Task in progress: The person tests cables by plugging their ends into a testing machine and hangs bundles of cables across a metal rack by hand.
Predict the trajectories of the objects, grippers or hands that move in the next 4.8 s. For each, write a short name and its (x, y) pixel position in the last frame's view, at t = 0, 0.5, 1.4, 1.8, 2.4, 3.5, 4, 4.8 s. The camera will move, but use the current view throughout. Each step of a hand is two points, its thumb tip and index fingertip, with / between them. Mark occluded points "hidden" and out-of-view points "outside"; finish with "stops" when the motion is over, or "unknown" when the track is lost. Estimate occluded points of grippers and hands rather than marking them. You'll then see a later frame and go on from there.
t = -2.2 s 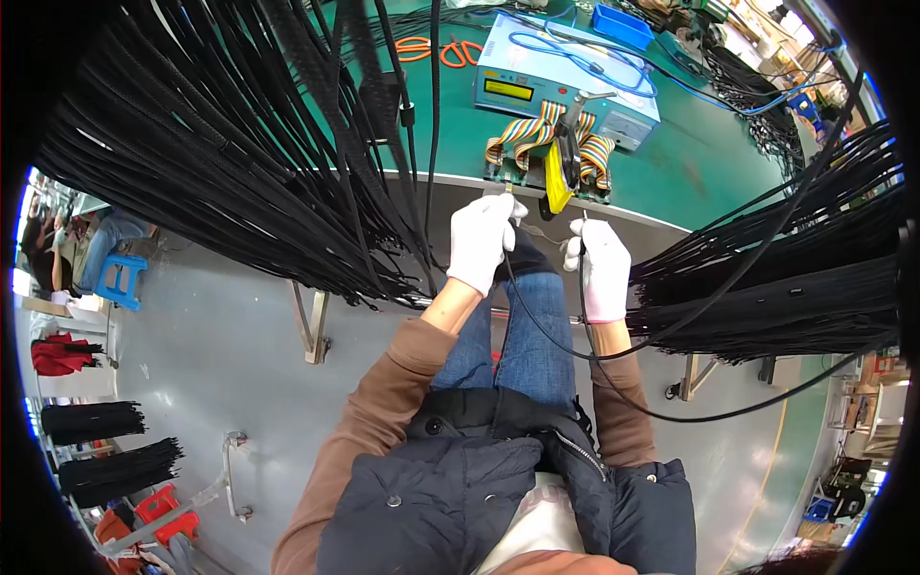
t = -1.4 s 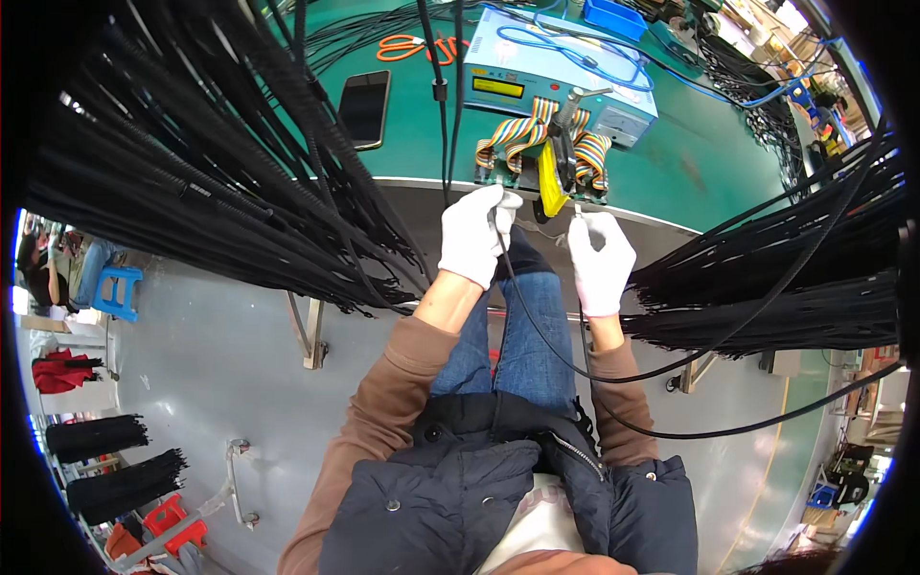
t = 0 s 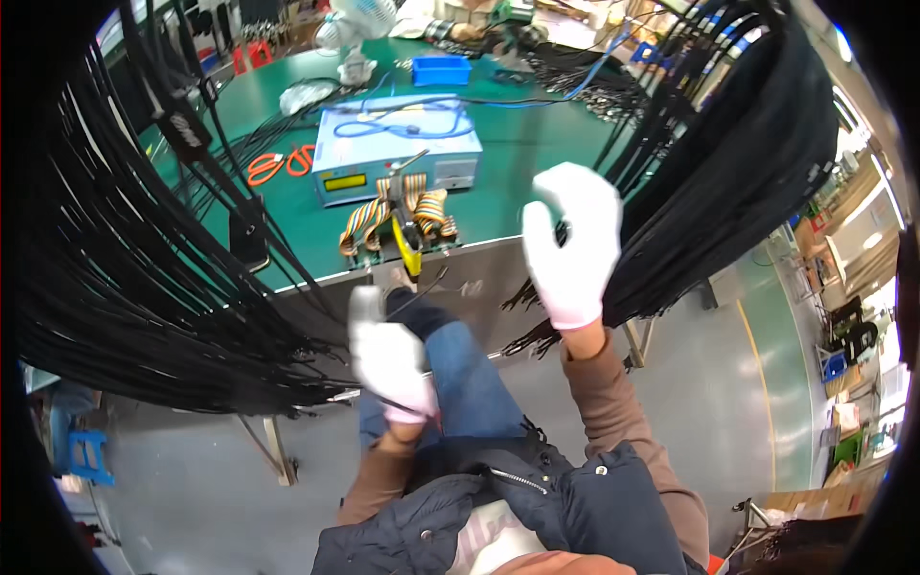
black braided cable: (395, 405) (306, 228) (318, 242) (425, 311) hidden hidden hidden hidden
black braided cable: hidden hidden (419, 99) (541, 112) (517, 131) (578, 292) (602, 300) (609, 303)
left hand: (370, 326)/(366, 291) (335, 321)/(319, 281) (435, 224)/(443, 201) (359, 278)/(362, 270) (404, 318)/(416, 328) (416, 330)/(417, 314) (379, 279)/(399, 273) (377, 277)/(399, 269)

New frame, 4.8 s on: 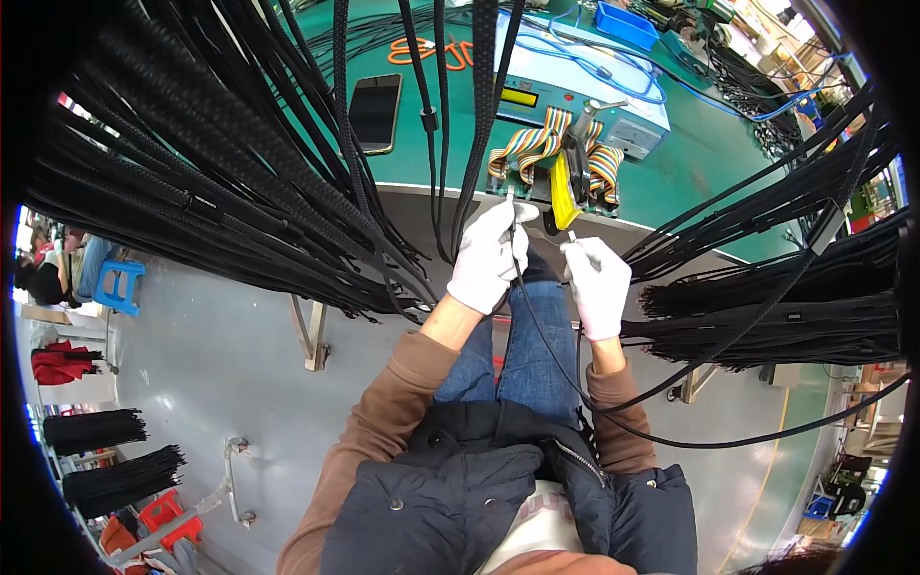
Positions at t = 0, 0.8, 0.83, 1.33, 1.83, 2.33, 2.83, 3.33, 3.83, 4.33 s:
black braided cable: (719, 346) (694, 353) (695, 354) (651, 327) (575, 455) (471, 350) (541, 275) hidden hidden hidden
black braided cable: hidden hidden hidden hidden hidden hidden (693, 129) (703, 195) (697, 329) (701, 315)
left hand: (502, 210)/(530, 211) (501, 202)/(528, 202) (500, 203)/(527, 204) (547, 348)/(564, 344) (540, 243)/(564, 215) (539, 254)/(561, 225) (506, 200)/(518, 218) (537, 286)/(545, 297) (549, 295)/(560, 283) (513, 222)/(532, 229)
right hand: (571, 253)/(569, 252) (590, 236)/(584, 237) (590, 236)/(584, 237) (602, 228)/(601, 227) unknown

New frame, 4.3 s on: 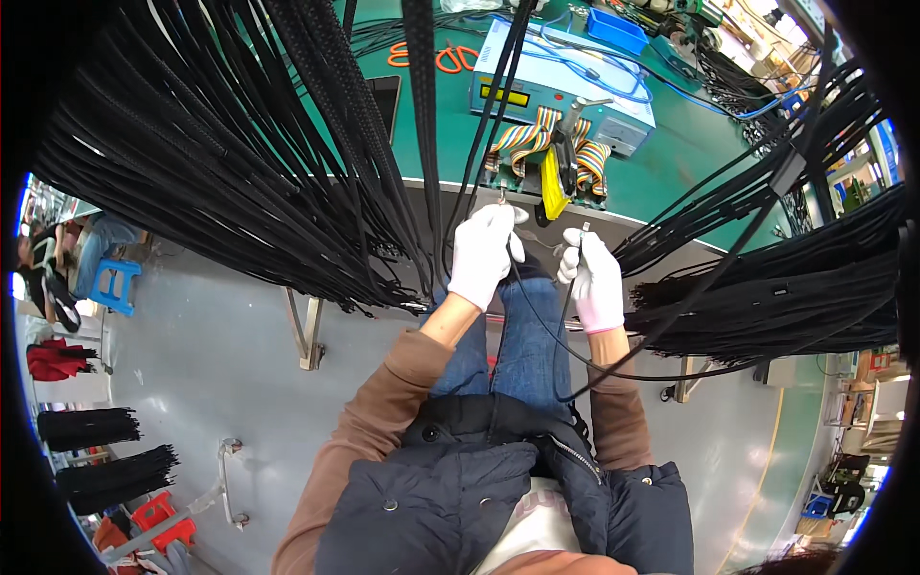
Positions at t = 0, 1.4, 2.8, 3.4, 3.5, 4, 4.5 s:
black braided cable: (690, 302) (679, 319) (549, 264) (267, 303) (474, 283) (526, 275) (520, 288)
black braided cable: hidden hidden hidden hidden hidden (656, 88) (655, 143)
left hand: (505, 215)/(523, 222) (492, 202)/(500, 210) (554, 349)/(568, 340) (408, 156)/(425, 145) (453, 180)/(465, 164) (489, 193)/(497, 187) (499, 205)/(504, 222)
right hand: (587, 240)/(568, 236) (568, 237)/(564, 244) (581, 215)/(590, 223) unknown

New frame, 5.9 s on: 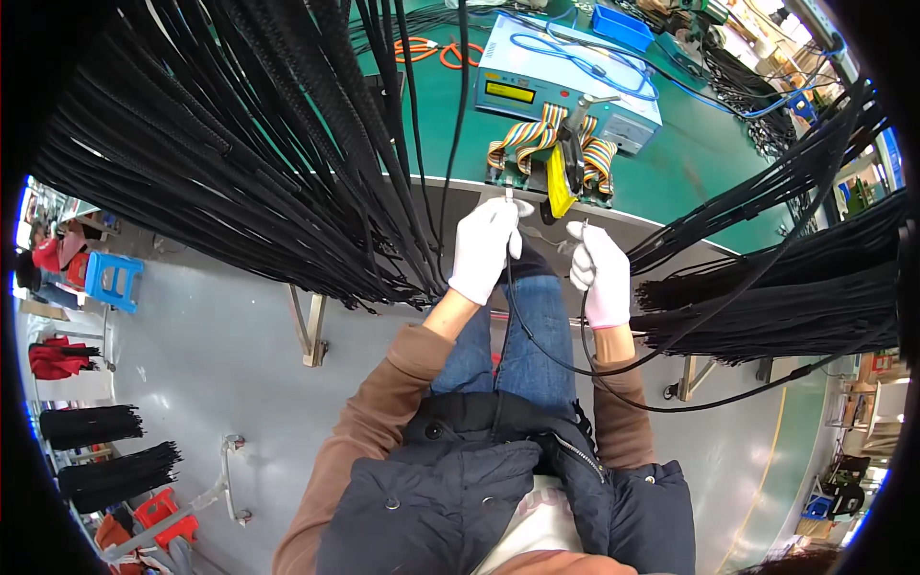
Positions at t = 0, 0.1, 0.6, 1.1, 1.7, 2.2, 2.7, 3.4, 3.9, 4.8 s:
black braided cable: (704, 316) (702, 319) (697, 350) (675, 344) (452, 107) (463, 158) (583, 251) hidden hidden hidden
black braided cable: hidden hidden hidden hidden hidden hidden (709, 96) (694, 151) (653, 302) (700, 301)
left hand: (509, 210)/(528, 212) (507, 205)/(526, 208) (506, 194)/(526, 197) (522, 261)/(534, 267) (405, 193)/(417, 168) (548, 247)/(567, 228) (553, 211)/(563, 197) (514, 257)/(522, 269) (538, 275)/(551, 277) (510, 205)/(523, 209)
right hand: (590, 234)/(572, 231) (589, 233)/(570, 232) (586, 225)/(586, 231) (590, 216)/(595, 227) unknown

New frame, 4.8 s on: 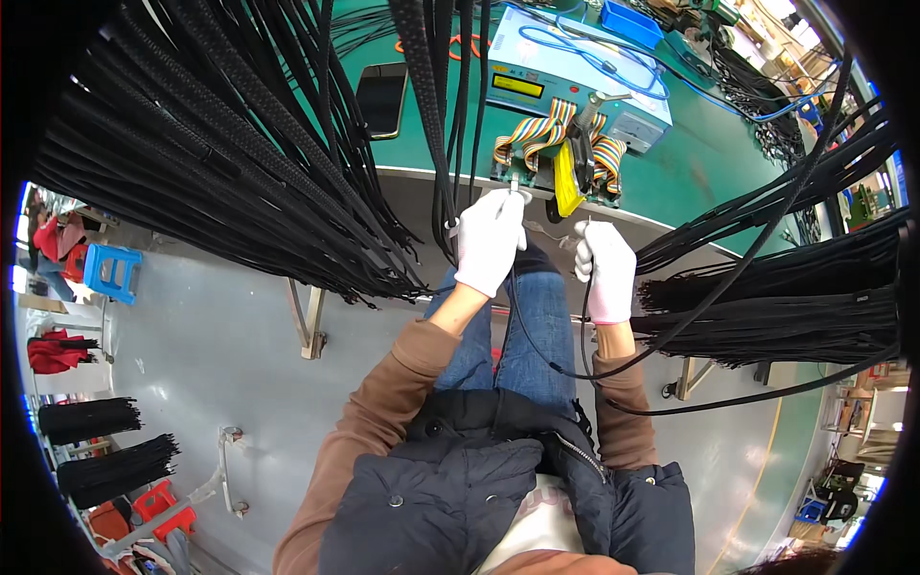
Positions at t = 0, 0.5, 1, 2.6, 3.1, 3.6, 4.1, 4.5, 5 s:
black braided cable: (704, 306) (711, 327) (705, 346) (558, 264) (544, 261) hidden hidden hidden hidden
black braided cable: hidden hidden hidden (776, 169) (716, 158) (715, 149) (693, 304) (714, 355) (721, 342)
left hand: (515, 203)/(528, 207) (513, 198)/(531, 203) (515, 195)/(532, 198) (538, 213)/(555, 206) (510, 182)/(518, 188) (513, 262)/(519, 275) (540, 279)/(551, 281) (543, 283)/(559, 283) (519, 203)/(530, 210)

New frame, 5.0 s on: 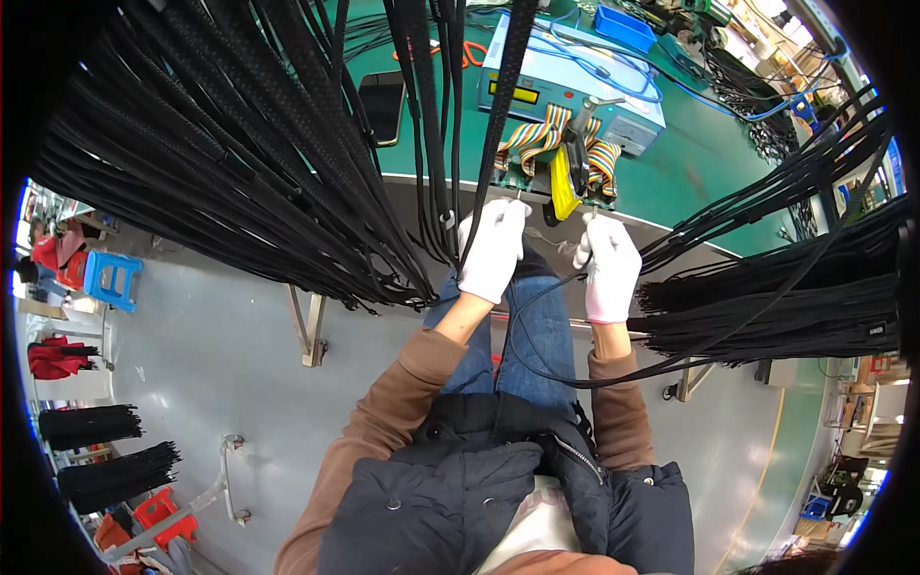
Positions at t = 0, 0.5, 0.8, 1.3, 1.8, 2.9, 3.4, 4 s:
black braided cable: (719, 338) (673, 296) (679, 302) (662, 317) (460, 293) (527, 271) (531, 269) hidden
black braided cable: hidden hidden hidden hidden hidden (726, 158) (711, 166) (631, 373)
left hand: (515, 207)/(526, 213) (509, 203)/(505, 209) (510, 199)/(505, 204) (517, 291)/(528, 281) (449, 216)/(471, 197) (493, 190)/(504, 196) (507, 202)/(514, 212) (530, 273)/(539, 282)
right hand: (597, 224)/(586, 221) (583, 229)/(584, 233) (592, 224)/(593, 234) (591, 215)/(597, 226) (727, 218)/(737, 212) (610, 218)/(599, 219) (593, 239)/(591, 221) (562, 366)/(549, 340)

